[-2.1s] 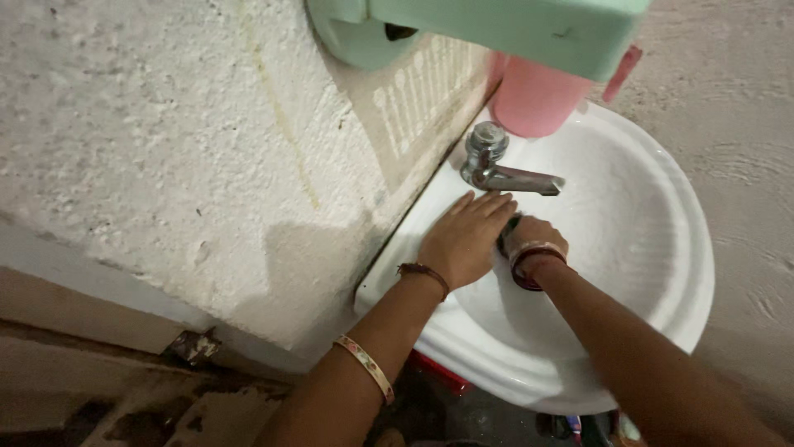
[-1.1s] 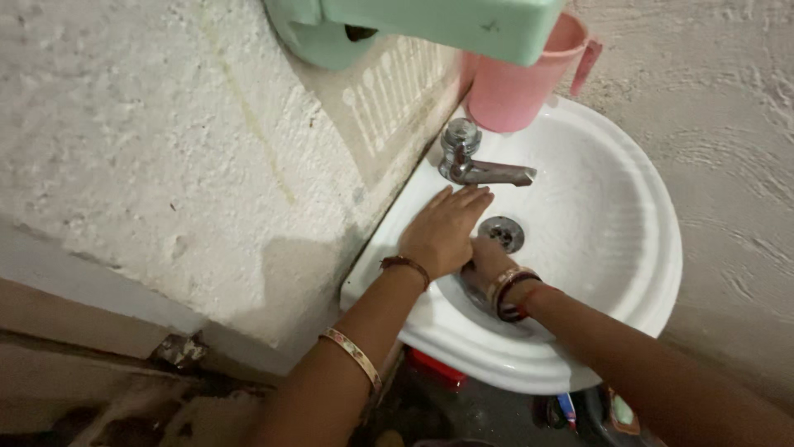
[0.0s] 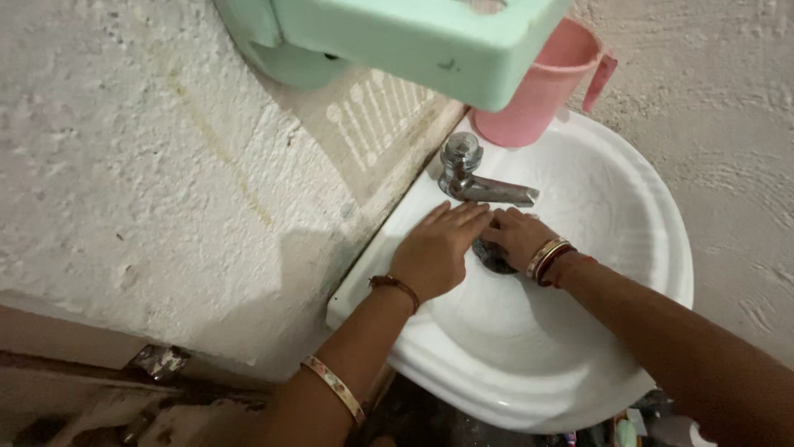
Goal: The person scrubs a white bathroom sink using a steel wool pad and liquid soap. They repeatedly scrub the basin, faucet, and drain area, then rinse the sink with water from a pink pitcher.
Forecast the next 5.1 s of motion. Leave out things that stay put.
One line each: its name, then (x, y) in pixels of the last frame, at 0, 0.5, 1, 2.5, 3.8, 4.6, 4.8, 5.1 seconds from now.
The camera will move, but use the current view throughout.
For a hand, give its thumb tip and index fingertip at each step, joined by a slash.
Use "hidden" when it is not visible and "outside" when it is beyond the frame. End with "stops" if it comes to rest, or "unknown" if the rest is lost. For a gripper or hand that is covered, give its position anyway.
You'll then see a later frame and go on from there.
steel wool pad: (531, 220) (560, 147) (622, 241) (392, 314) hidden (470, 350) (582, 341) (652, 265)
left hand: (457, 245)/(485, 214) (455, 242)/(485, 214) (456, 243)/(490, 215) (446, 221)/(452, 203) (387, 239)/(406, 216) (463, 331)/(452, 257) (474, 334)/(461, 259) (537, 350)/(518, 280)
right hand: (495, 242)/(478, 232) (584, 151)/(574, 140) (628, 256)/(643, 237) (408, 336)/(402, 315) (369, 326)/(370, 290) (497, 391)/(489, 358) (585, 352)/(576, 333) (652, 294)/(654, 271)

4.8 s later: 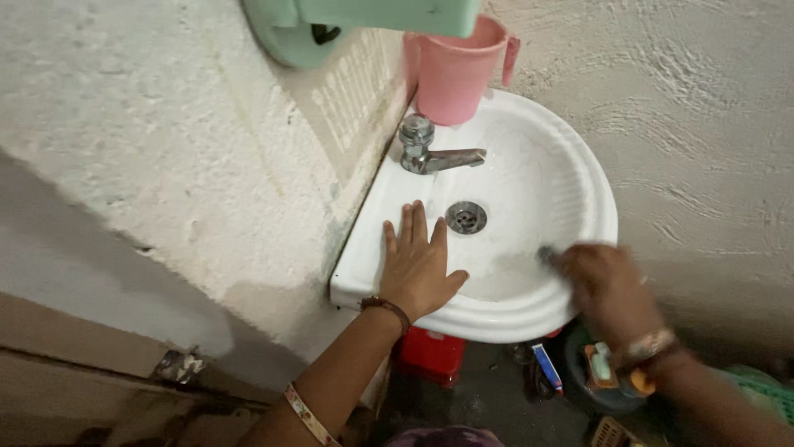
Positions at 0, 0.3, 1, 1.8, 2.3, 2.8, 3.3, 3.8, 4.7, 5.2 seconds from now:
steel wool pad: (550, 257) (587, 188) (576, 151) (547, 129) (577, 191) (520, 281) (500, 288) (458, 304) hidden hidden
left hand: (462, 275)/(437, 217) (517, 275)/(487, 224) (621, 255)/(597, 207) (620, 212)/(583, 168) (589, 280)/(583, 232) (514, 339)/(510, 293) (459, 317)/(457, 277) (398, 278)/(401, 248) (381, 240)/(363, 204) (390, 236)/(364, 191)
right hand: (554, 264)/(543, 253) (592, 210)/(589, 194) (585, 165)/(580, 146) (560, 141)/(549, 125) (587, 208)/(584, 186) (526, 311)/(534, 282) (512, 305)/(509, 287) (480, 336)/(449, 299) (393, 241)/(381, 212) (396, 230)/(382, 198)

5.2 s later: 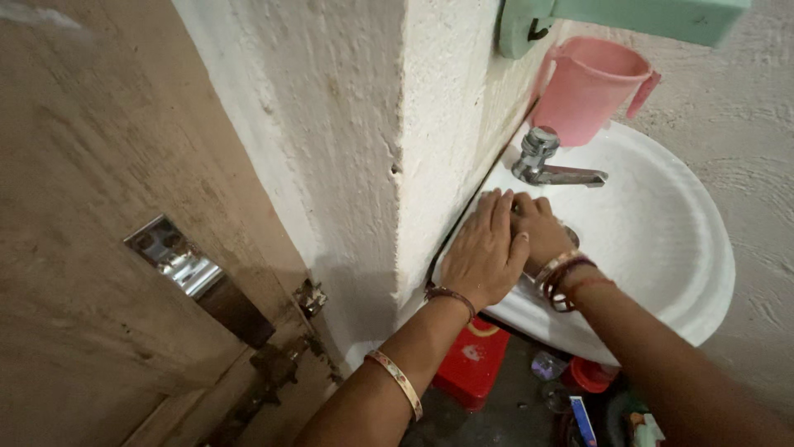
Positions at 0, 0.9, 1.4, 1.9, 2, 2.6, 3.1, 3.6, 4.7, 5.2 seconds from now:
steel wool pad: hidden (524, 284) (564, 294) (621, 295) (632, 286) (613, 289) (522, 261) (520, 243) (511, 218) (505, 228)
left hand: (522, 234)/(503, 190) (533, 247)/(516, 204) (527, 268)/(519, 218) (520, 263)/(522, 219) (520, 262)/(522, 219) (523, 261)/(526, 217) (519, 262)/(523, 219) (521, 250)/(515, 217) (503, 235)/(496, 195) (497, 229)/(492, 193)
right hand: (505, 235)/(497, 204) (541, 310)/(533, 292) (572, 300)/(570, 290) (633, 300)/(618, 291) (640, 294)/(622, 286) (605, 292)/(614, 287) (520, 275)/(521, 269) (519, 261)/(518, 248) (513, 221)/(515, 220) (503, 224)/(499, 220)

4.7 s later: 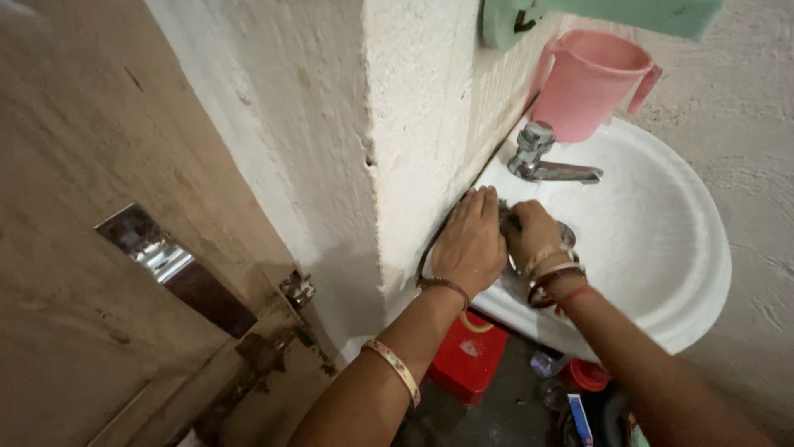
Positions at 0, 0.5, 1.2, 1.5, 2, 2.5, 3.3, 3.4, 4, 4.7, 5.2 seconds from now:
steel wool pad: (505, 214) (498, 224) (489, 176) (502, 199) (525, 241) (553, 291) (632, 305) (671, 274) (688, 234) (649, 149) (667, 184)
left hand: (493, 230)/(487, 189) (487, 224)/(483, 187) (482, 223)/(479, 183) (486, 218)/(475, 181) (491, 211)/(481, 177) (508, 238)/(498, 205) (521, 266)/(512, 216) (547, 279)/(527, 229) (711, 323)/(682, 263) (739, 279)/(709, 228) (733, 289)/(712, 237)
right hand: (508, 216)/(509, 216) (495, 219)/(492, 215) (493, 182)/(497, 182) (483, 215)/(483, 209) (484, 224)/(485, 212) (559, 307)/(565, 302) (638, 321)/(640, 309) (684, 285)/(679, 271) (698, 258)/(694, 234) (657, 151)/(644, 138) (679, 194)/(672, 175)

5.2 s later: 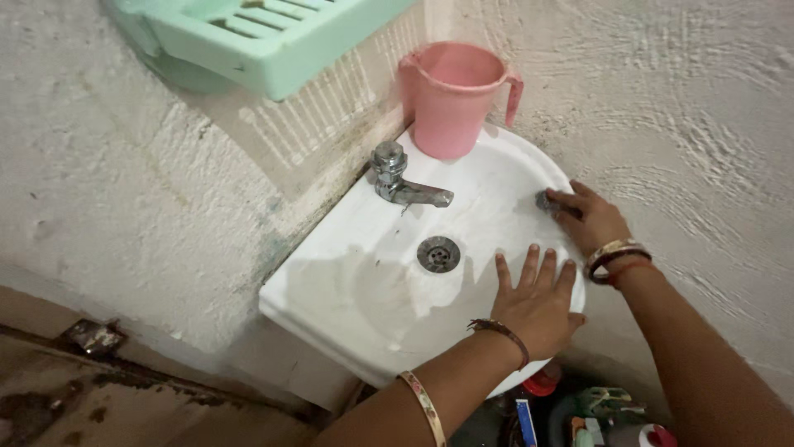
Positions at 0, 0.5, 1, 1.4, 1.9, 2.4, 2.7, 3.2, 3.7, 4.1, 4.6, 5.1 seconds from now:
steel wool pad: (546, 201) (550, 261) (465, 344) (325, 333) (451, 344) (548, 273) (555, 231) (547, 179) (538, 158) (546, 173) (535, 155) (547, 160)
pink plastic pitcher: (455, 98) (455, 98) (455, 98) (455, 98) (455, 98) (455, 98) (455, 98) (455, 98) (455, 98) (455, 98) (467, 85) (490, 99)
left hand: (580, 320)/(567, 263) (524, 379)/(533, 315) (423, 402)/(435, 330) (328, 366)/(335, 280) (395, 408)/(418, 323) (547, 373)/(551, 309) (577, 328)/(570, 267) (606, 273)/(582, 221) (611, 268)/(579, 208) (595, 286)/(569, 222) (489, 94)/(487, 71) (493, 94)/(493, 103)
right hand: (556, 213)/(552, 192) (553, 278)/(561, 253) (463, 365)/(480, 339) (336, 358)/(347, 323) (460, 363)/(463, 345) (560, 288)/(554, 266) (568, 241)/(562, 221) (559, 188)/(549, 169) (545, 168)/(539, 149) (556, 184)/(549, 162) (540, 158)/(534, 141) (554, 169)/(551, 149)

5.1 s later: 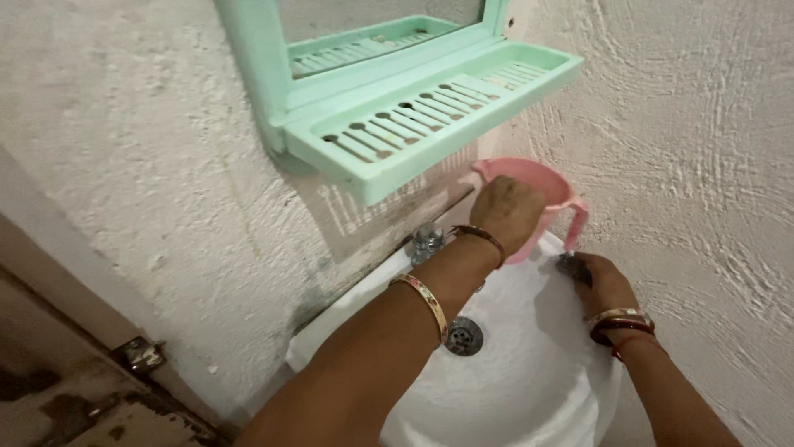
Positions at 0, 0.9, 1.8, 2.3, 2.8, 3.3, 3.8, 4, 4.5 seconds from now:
steel wool pad: (572, 267) (528, 253) (543, 242) (551, 248) (521, 228) (491, 225) (461, 223) (450, 222) (530, 218)
pink plastic pitcher: (524, 204) (387, 258) (379, 285) stops
left hand: (528, 205)/(527, 213) (379, 297)/(387, 297) (516, 324)/(531, 289) (538, 310)/(531, 293) (513, 290)/(508, 296) (524, 296)/(505, 307) (524, 299)/(507, 309) (525, 302)/(506, 311) (522, 291)/(507, 302)
right hand: (578, 277)/(577, 257) (528, 267)/(536, 242) (542, 258)/(552, 239) (559, 256)/(556, 242) (528, 234)/(525, 228) (456, 252)/(449, 246) (453, 253)/(443, 242) (461, 229)/(456, 221) (528, 227)/(539, 227)

